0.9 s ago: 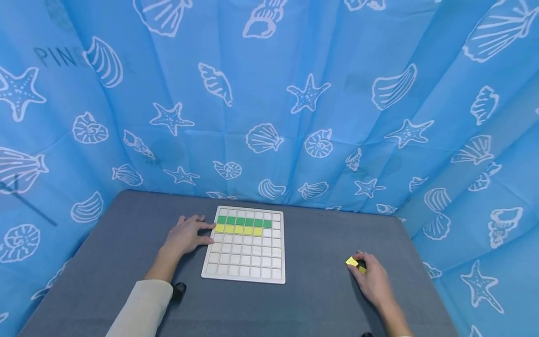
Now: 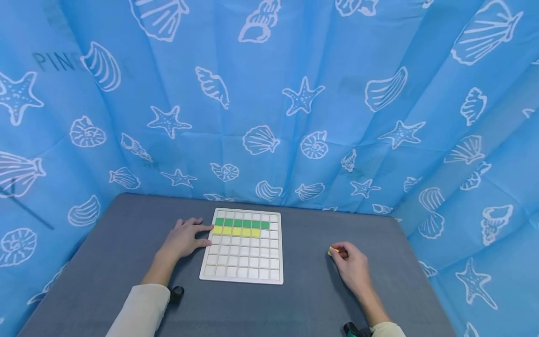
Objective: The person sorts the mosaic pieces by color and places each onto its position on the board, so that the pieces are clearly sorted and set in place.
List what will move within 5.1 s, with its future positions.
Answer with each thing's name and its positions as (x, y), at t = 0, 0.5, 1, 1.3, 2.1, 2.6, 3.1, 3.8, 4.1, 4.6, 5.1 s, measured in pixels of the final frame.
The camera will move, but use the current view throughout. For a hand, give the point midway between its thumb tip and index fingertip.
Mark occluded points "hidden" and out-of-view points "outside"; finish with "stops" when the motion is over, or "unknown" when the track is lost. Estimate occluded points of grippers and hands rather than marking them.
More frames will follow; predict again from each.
yellow square mosaic tile: (333, 250) (314, 242) (299, 233) (287, 231) (266, 231) stops
right hand: (337, 249) (318, 240) (305, 232) (293, 230) (272, 229) (270, 231) (270, 237) (283, 235) (290, 235) (307, 237) (328, 245)

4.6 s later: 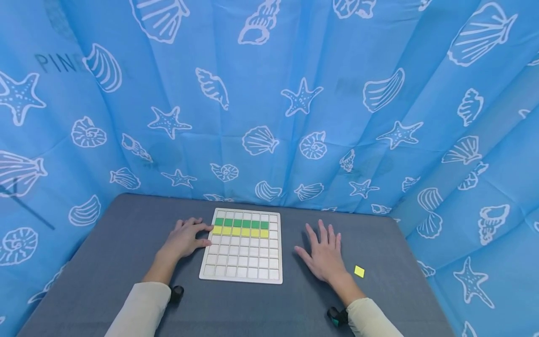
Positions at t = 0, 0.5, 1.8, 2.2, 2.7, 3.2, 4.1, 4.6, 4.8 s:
yellow square mosaic tile: (359, 271) (359, 271) (359, 272) (355, 268) (339, 254) (321, 246) (286, 234) (276, 231) (274, 232)
right hand: (306, 237) (327, 244) (362, 276) (360, 270) (345, 254) (327, 246) (293, 231) (282, 229) (281, 230)

